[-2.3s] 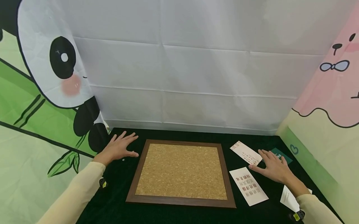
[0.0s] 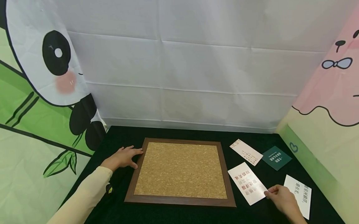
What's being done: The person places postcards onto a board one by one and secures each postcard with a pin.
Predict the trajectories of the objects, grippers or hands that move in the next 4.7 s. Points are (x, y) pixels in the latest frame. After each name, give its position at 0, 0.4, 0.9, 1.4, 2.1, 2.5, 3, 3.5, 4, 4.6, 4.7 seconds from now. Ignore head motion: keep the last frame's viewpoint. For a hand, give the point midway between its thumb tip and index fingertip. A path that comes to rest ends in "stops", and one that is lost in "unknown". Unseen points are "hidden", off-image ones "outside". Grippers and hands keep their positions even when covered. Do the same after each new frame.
white postcard with large red and grey characters: (248, 184) (250, 180) (252, 172) (246, 156) (228, 146) (217, 143) (204, 141) (188, 149) (171, 153) (164, 154) (164, 154)
right hand: (260, 193) (263, 187) (266, 178) (259, 160) (240, 145) (229, 140) (215, 138) (198, 142) (181, 145) (174, 146) (173, 146)

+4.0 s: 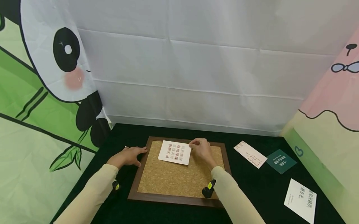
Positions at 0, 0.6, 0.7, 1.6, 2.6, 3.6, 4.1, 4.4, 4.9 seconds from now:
white postcard with large red and grey characters: (174, 152) (167, 153) stops
right hand: (185, 145) (178, 145) (177, 145) (176, 145) (174, 152) stops

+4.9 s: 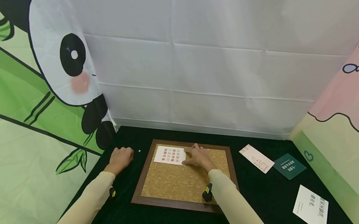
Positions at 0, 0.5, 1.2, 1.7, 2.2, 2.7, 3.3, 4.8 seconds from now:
small metal pin: (133, 155) (135, 153) (139, 151) (153, 146) (160, 147) (159, 147) (159, 147) hidden
left hand: (128, 157) (130, 153) (133, 151) (147, 146) (154, 146) (153, 146) (153, 146) (154, 143)

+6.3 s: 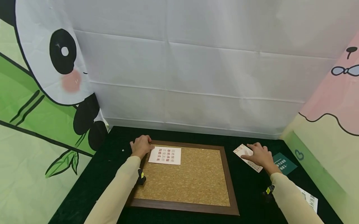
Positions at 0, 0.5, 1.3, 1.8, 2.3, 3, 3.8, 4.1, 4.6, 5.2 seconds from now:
right hand: (238, 150) (252, 160) (249, 162) (250, 161) (249, 162) (248, 157) (247, 157) (249, 160) (253, 164) (260, 161)

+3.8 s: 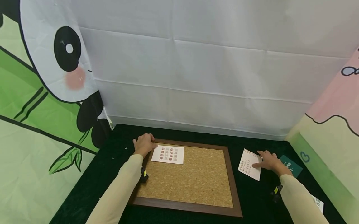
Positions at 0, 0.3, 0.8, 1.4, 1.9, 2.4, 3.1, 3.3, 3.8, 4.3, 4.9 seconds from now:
pale pink postcard with small red text: (250, 164) (250, 165) (252, 166) (254, 164) (257, 166) (258, 166) (260, 157) (259, 157) (249, 154) (229, 152) (213, 156)
right hand: (250, 158) (253, 161) (257, 165) (264, 162) (268, 164) (272, 166) (270, 165) (268, 165) (257, 163) (238, 161) (222, 164)

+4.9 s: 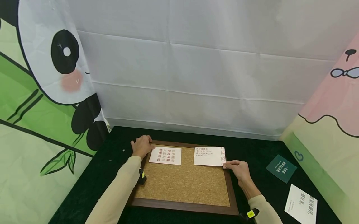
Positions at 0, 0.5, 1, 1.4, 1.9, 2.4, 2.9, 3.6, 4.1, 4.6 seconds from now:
left hand: (148, 144) (148, 144) (148, 144) (148, 144) (148, 144) (148, 144) (130, 145) (105, 157) stops
right hand: (219, 164) (215, 166) (214, 166) (214, 166) (211, 157) stops

